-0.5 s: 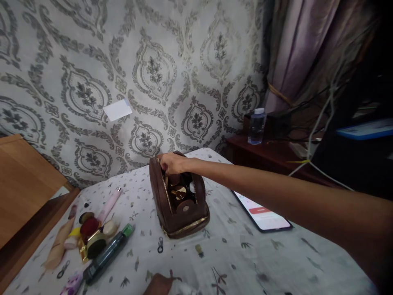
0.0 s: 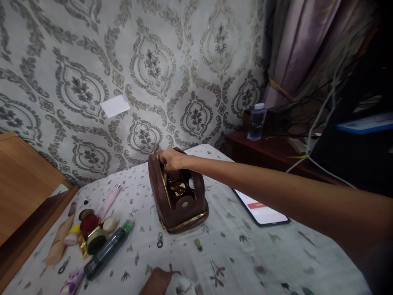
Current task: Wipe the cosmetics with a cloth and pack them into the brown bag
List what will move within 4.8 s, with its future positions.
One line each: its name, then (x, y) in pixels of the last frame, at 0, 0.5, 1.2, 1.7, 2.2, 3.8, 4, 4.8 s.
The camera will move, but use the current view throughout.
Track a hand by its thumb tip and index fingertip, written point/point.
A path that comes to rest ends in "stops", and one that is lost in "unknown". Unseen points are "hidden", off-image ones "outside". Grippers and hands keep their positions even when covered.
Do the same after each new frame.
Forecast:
white cloth: hidden (181, 290) outside (113, 273) (93, 265) (40, 266) (35, 269) (106, 202)
pink tube with silver cap: (109, 202) (109, 202) (109, 202) (109, 202) (109, 202) (109, 202) (109, 202) (105, 185)
beige cosmetic tube: (60, 241) (60, 241) (60, 241) (60, 241) (60, 241) (43, 247) (35, 262) (35, 262)
right hand: (168, 172)/(164, 168) (168, 157)/(164, 158) (149, 239)/(176, 246) (118, 283)/(144, 287) (129, 282)/(150, 294) (128, 286)/outside (129, 285)/(151, 294) (135, 278)/(146, 290)

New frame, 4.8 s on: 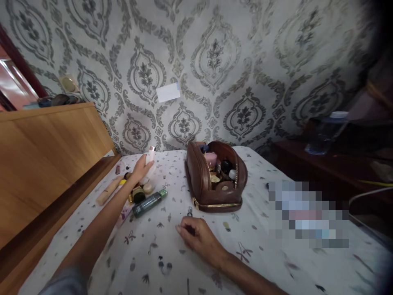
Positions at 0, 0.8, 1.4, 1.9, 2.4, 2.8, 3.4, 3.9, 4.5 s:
white cloth: (149, 170) (170, 236) (142, 230) (164, 254) (158, 222) (183, 258) (163, 257) (150, 215) (156, 221)
pink tube with silver cap: (150, 157) (186, 238) (173, 246) (179, 241) (172, 224) (176, 210) (176, 218) (173, 239) (173, 242)
left hand: (152, 161)/(151, 158) (174, 212)/(177, 207) (171, 205)/(163, 224) (172, 219)/(177, 229) (151, 190)/(163, 190) (184, 226)/(196, 216) (165, 223)/(167, 212) (146, 213)/(150, 205) (154, 222)/(162, 217)
right hand: (177, 227)/(184, 238) (173, 246)/(170, 224) (164, 264)/(162, 243) (166, 249)/(169, 239) (174, 230)/(173, 239) (180, 225)/(181, 229) (179, 225)/(176, 229) (177, 252)/(173, 244) (178, 257)/(178, 251)

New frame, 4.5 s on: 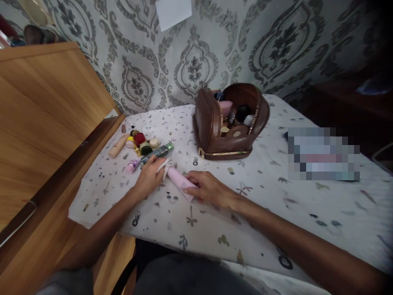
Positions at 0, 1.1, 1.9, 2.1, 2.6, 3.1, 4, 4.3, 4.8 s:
white cloth: (165, 166) (179, 194) (153, 174) (139, 162) (179, 176) (168, 173) (152, 173) (181, 182) (149, 186)
pink tube with silver cap: (181, 182) (182, 179) (174, 180) (161, 167) (153, 173) (175, 180) (166, 181) (148, 181) (164, 193)
left hand: (163, 167)/(170, 163) (175, 200)/(193, 197) (147, 174)/(157, 169) (135, 162)/(140, 152) (164, 185)/(175, 171) (159, 178)/(168, 166) (146, 176)/(151, 171) (175, 187)/(177, 175) (146, 190)/(147, 185)
right hand: (185, 190)/(185, 187) (168, 165)/(169, 164) (171, 157)/(171, 157) (173, 163)/(179, 157) (183, 182)/(183, 169) (185, 186)/(184, 174) (181, 186)/(180, 181) (183, 190)/(182, 188) (180, 197)/(178, 190)

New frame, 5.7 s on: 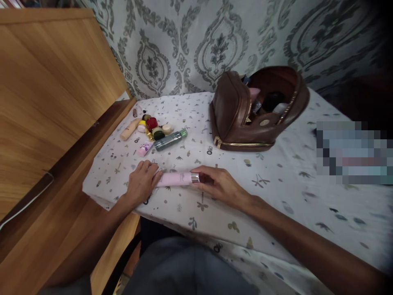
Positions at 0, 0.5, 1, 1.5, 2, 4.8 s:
white cloth: (182, 171) (172, 166) (161, 160) (174, 172) hidden (214, 173)
pink tube with silver cap: (177, 179) (183, 178) (181, 176) (193, 166) (223, 158) (256, 90)
left hand: (159, 171)/(156, 172) (180, 167)/(175, 177) (165, 144)/(167, 152) (183, 183)/(185, 160) (217, 169)/(206, 174) (223, 171)/(217, 177)
right hand: (192, 183)/(189, 177) (195, 185)/(191, 173) (199, 184)/(194, 170) (209, 161)/(208, 159) (226, 163)/(209, 163) (281, 78)/(261, 83)

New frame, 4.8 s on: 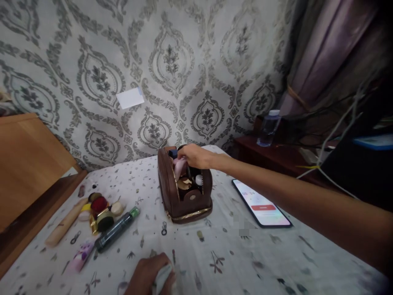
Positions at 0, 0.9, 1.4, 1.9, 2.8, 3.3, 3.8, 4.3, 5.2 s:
white cloth: (163, 279) (109, 244) (98, 202) (102, 220) (116, 282) (141, 278) (151, 251) (137, 256) (155, 264)
red and gold jar: (99, 206) (99, 206) hidden hidden (140, 255) (152, 243) (154, 268) (147, 254) (151, 242)
left hand: (173, 269)/(169, 281) (117, 235)/(120, 239) (105, 206)/(99, 201) unknown
right hand: (189, 160)/(179, 163) (132, 246)/(125, 254) (136, 249)/(137, 251) (129, 257)/(136, 223) (131, 285)/(139, 243) (149, 256)/(149, 233) (145, 248)/(153, 251) (143, 261)/(150, 243) (145, 266)/(145, 247)

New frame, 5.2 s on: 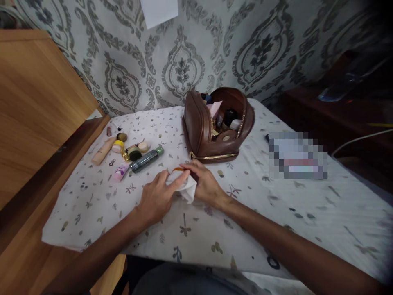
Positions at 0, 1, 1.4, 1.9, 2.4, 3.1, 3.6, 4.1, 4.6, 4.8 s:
white cloth: (184, 185) (211, 103) (207, 98) (208, 100) (211, 99) (116, 138) (131, 155) (142, 164) (160, 179) (174, 183)
red and gold jar: (182, 170) (255, 93) (219, 107) (215, 113) (216, 114) (213, 118) stops
small jar with dark green lid: (134, 153) (134, 153) (134, 153) (134, 153) (134, 153) (134, 153) (134, 155) (151, 167) (172, 182) (179, 187)
left hand: (166, 188)/(182, 172) (208, 101)/(210, 100) (205, 100)/(206, 100) (204, 101)/(206, 101) (207, 98)/(209, 95) (119, 137)/(120, 132) (136, 157)/(133, 151) unknown
right hand: (178, 184)/(177, 173) (240, 105)/(245, 89) (212, 119)/(214, 107) (214, 121)/(216, 111) (217, 120)/(218, 113) (196, 174)/(199, 183) (165, 184)/(171, 194) (167, 188)/(162, 167) (169, 190)/(170, 182) (170, 191)/(171, 184)

